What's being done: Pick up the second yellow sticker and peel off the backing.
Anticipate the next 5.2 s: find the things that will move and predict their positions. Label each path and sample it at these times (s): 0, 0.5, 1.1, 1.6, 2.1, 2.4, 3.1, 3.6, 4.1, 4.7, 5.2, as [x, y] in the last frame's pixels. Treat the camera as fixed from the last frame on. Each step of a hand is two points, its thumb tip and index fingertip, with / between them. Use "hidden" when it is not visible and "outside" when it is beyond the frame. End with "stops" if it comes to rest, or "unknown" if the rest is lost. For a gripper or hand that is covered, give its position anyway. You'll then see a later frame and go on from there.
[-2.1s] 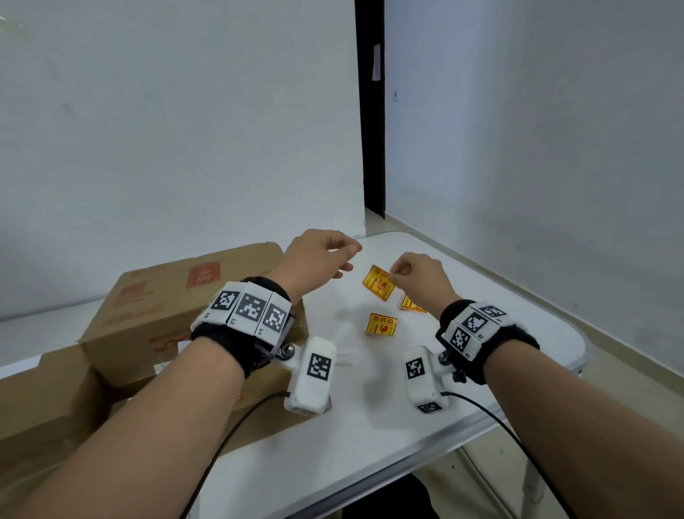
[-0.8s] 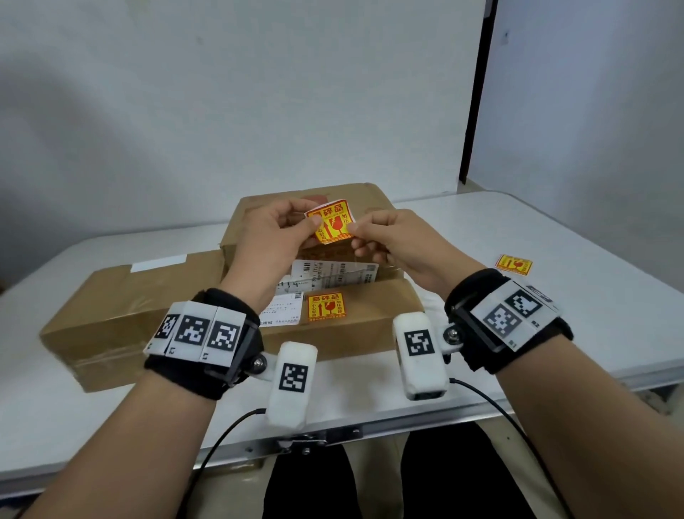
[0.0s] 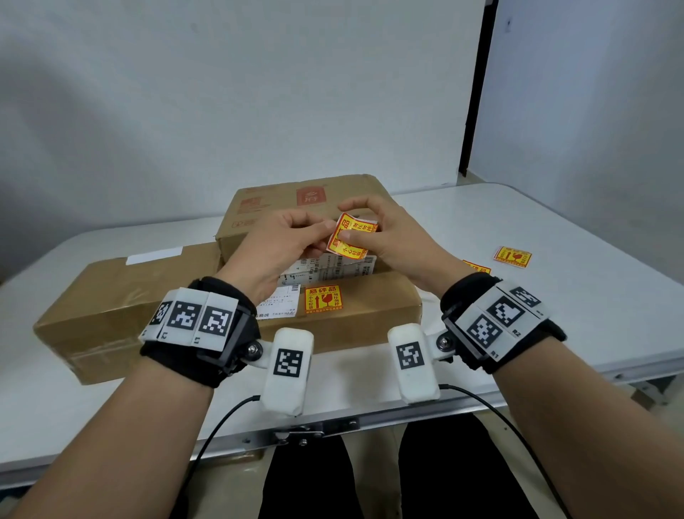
yellow fragile sticker: [352, 237] [356, 229] [356, 228] [358, 222] [356, 216] [355, 215] [362, 214] [362, 215] [345, 220] [337, 223] [339, 224]
left hand: [335, 224]/[339, 227] [337, 238]/[341, 236] [336, 235]/[341, 235] [345, 237]/[351, 240] [352, 240]/[355, 241] [348, 245]/[350, 242] [348, 242]/[354, 240] [348, 240]/[357, 242] [344, 235]/[350, 241] stops
right hand: [339, 231]/[339, 208] [347, 228]/[348, 205] [347, 227]/[348, 203] [350, 223]/[356, 199] [353, 224]/[361, 189] [354, 229]/[368, 196] [360, 229]/[373, 201] [359, 228]/[373, 202] [351, 231]/[347, 229] stops

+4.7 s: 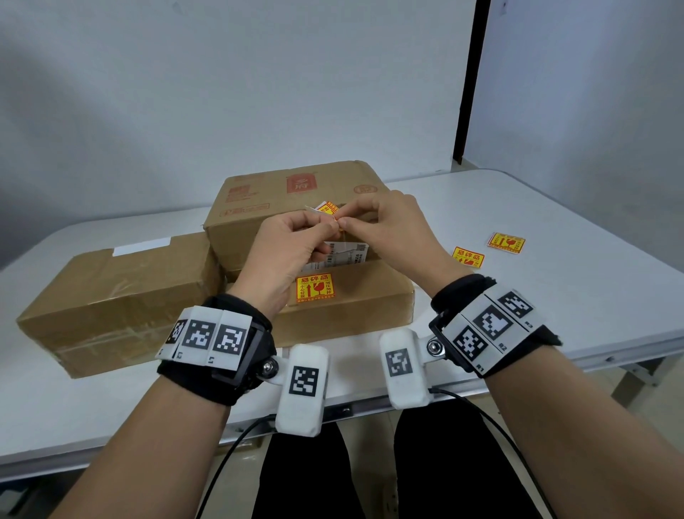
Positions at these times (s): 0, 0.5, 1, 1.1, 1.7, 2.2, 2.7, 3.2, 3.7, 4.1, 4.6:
yellow fragile sticker: [326, 210] [328, 211] [328, 208] [330, 210] [326, 210] [326, 215] [334, 219] [339, 210] [347, 211] [347, 207] [348, 201]
left hand: [335, 223]/[340, 225] [334, 223]/[338, 224] [338, 217]/[340, 220] [341, 215]/[341, 221] [333, 216]/[335, 220] [319, 214]/[327, 222] [322, 205]/[318, 201] [344, 226]/[349, 214] [341, 224]/[349, 214] [345, 220]/[350, 208] [348, 214]/[347, 214]
right hand: [340, 218]/[333, 219] [340, 217]/[336, 218] [339, 216]/[335, 220] [340, 217]/[336, 220] [339, 215]/[335, 220] [345, 215]/[332, 208] [354, 223]/[350, 222] [351, 219]/[346, 224] [356, 221]/[349, 221] [357, 216]/[355, 218] [352, 218]/[351, 221]

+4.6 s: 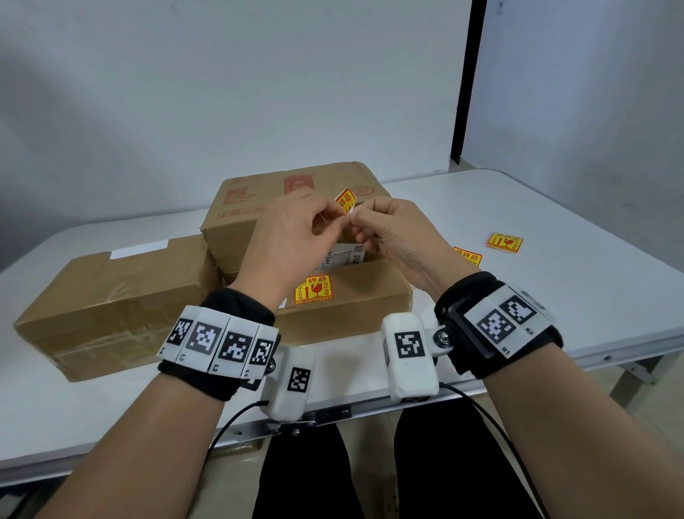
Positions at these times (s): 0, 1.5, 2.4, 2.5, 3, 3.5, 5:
yellow fragile sticker: [345, 202] [336, 229] [333, 234] [336, 240] [335, 236] [330, 226] [314, 209]
white sticker backing paper: hidden [339, 230] [338, 234] [340, 240] [341, 238] [341, 227] [346, 216]
left hand: [346, 216]/[344, 216] [322, 213]/[339, 225] [328, 217]/[333, 222] [332, 216]/[338, 224] [341, 205]/[346, 228] [328, 218]/[330, 224] [299, 192]/[304, 196]
right hand: [349, 219]/[348, 223] [344, 226]/[349, 232] [342, 215]/[335, 233] [342, 217]/[342, 232] [343, 220]/[352, 229] [344, 219]/[354, 229] [353, 214]/[369, 222]

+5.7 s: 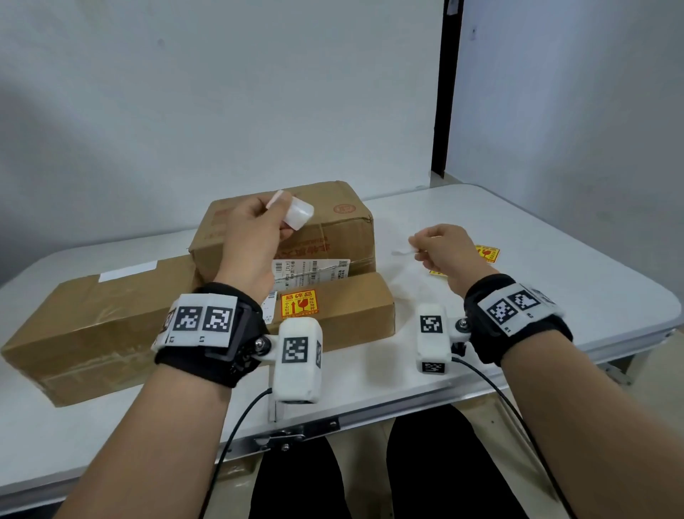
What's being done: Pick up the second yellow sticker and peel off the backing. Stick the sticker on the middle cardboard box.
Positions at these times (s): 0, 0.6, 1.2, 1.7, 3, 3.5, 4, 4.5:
yellow fragile sticker: [294, 211] [314, 194] [285, 200] [283, 201] [289, 214] [292, 217] [301, 214] [295, 218]
left hand: [286, 190]/[291, 193] [321, 182]/[321, 185] [301, 216]/[285, 203] [267, 210]/[277, 209] [271, 217]/[284, 220] [270, 221]/[284, 223] [278, 229]/[294, 216] [271, 237]/[283, 222]
right hand: [411, 239]/[417, 240] [369, 186]/[365, 191] [296, 191]/[293, 184] [287, 196]/[279, 193] [292, 208]/[288, 206] [291, 209]/[287, 202] [301, 203]/[299, 202] [302, 203]/[304, 204]

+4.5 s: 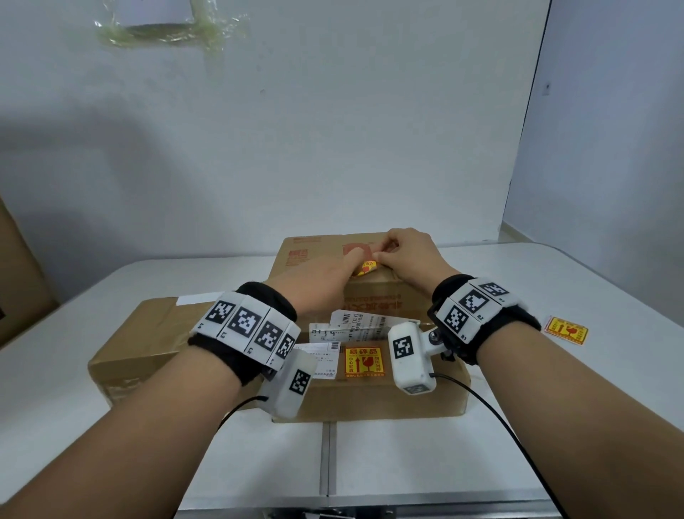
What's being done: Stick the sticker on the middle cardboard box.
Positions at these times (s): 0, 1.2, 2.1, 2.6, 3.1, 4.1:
left hand: [343, 285]/[359, 273] [339, 286]/[369, 263] [364, 290]/[362, 252] [327, 292]/[353, 264] [324, 285]/[351, 264] [466, 248]/[502, 259]
right hand: [375, 253]/[376, 254] [360, 273]/[370, 259] [385, 265]/[366, 253] [385, 267]/[367, 255] [384, 266]/[367, 256] [531, 344]/[534, 321]

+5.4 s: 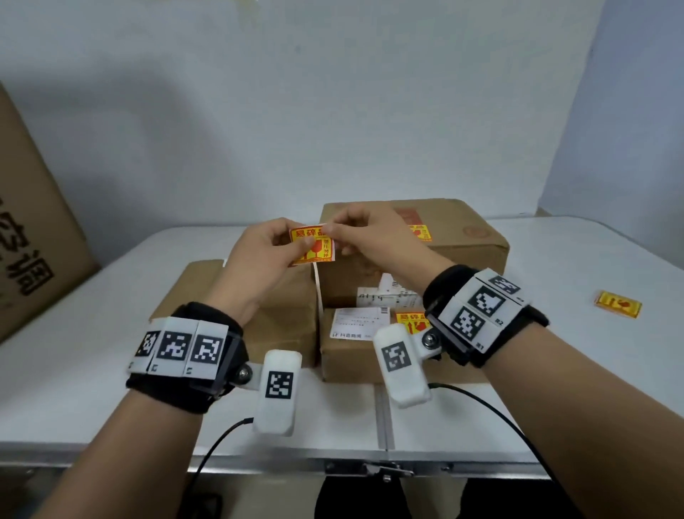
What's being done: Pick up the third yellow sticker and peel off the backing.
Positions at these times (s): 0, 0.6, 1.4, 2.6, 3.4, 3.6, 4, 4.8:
yellow fragile sticker: [313, 244] [311, 239] [317, 237] [326, 228] [330, 224] [329, 225] [328, 226] [330, 244]
left hand: [313, 234]/[316, 232] [307, 229]/[310, 225] [314, 229]/[318, 221] [334, 245]/[334, 237] [332, 236]/[331, 236] [332, 235]/[329, 236] [329, 238]/[330, 243] [327, 247]/[331, 254]
right hand: [328, 227]/[329, 233] [333, 247]/[329, 253] [343, 247]/[336, 254] [337, 240]/[332, 245] [337, 239]/[334, 243] [337, 242]/[335, 246] [336, 243]/[333, 244] [335, 248]/[331, 250]

